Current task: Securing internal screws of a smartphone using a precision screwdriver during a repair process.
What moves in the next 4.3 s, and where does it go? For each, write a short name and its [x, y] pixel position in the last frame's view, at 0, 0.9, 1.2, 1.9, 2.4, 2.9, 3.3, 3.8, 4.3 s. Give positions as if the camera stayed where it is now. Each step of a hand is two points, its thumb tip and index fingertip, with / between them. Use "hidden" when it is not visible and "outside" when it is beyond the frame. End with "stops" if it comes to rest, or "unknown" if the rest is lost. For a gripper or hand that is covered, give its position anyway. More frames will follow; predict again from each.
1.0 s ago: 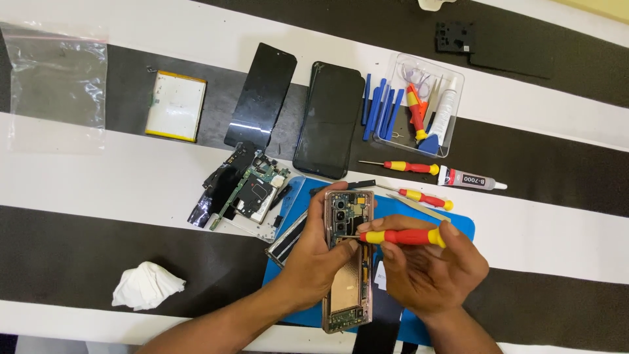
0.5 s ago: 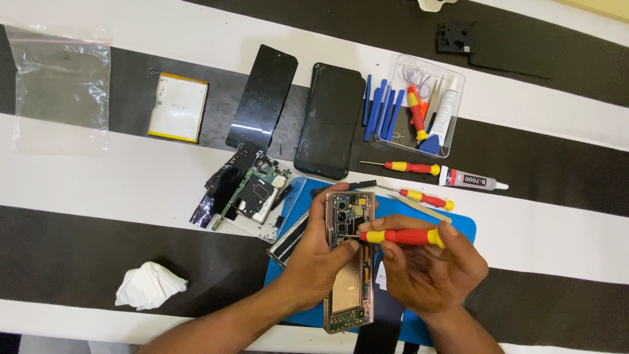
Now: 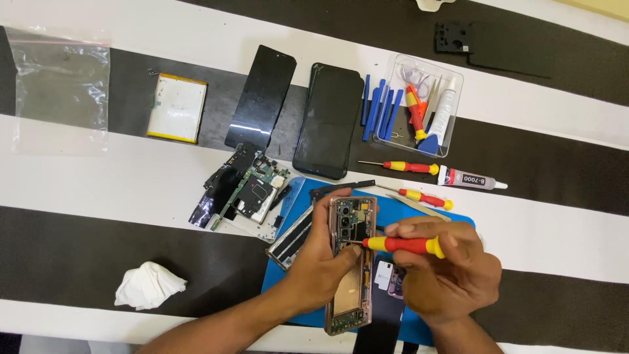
red and yellow precision screwdriver: [400, 245] [386, 236] [387, 236] [374, 243] [377, 241] [382, 244] [382, 236] [380, 237] [387, 238]
left hand: [359, 243]/[350, 194] [356, 237]/[346, 189] [356, 235]/[343, 187] [360, 232]/[343, 186] stops
right hand: [396, 251]/[440, 234] [389, 241]/[416, 227] [379, 252]/[417, 227] [388, 263]/[395, 249] [382, 268]/[403, 240] [370, 259]/[401, 239] [381, 258]/[405, 239] [391, 253]/[408, 233] [387, 253]/[414, 236]

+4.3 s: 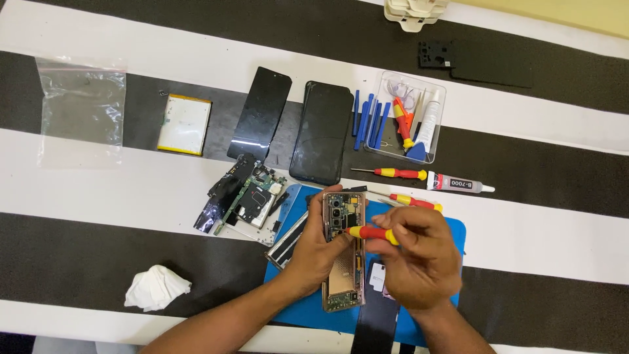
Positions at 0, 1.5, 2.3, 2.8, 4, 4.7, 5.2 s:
red and yellow precision screwdriver: [371, 232] [370, 230] [368, 230] [373, 237] [378, 225] [355, 209] [389, 192]
left hand: [354, 234]/[340, 190] [321, 204]/[340, 189] [325, 206]/[339, 187] [322, 206]/[338, 188] [321, 204]/[338, 188] [322, 205]/[338, 187] [316, 201]/[343, 187]
right hand: [372, 246]/[393, 229] [381, 241]/[405, 239] [381, 238]/[401, 230] [365, 245]/[374, 226] [371, 228]/[377, 201] [365, 222]/[370, 210] [392, 204]/[389, 186]

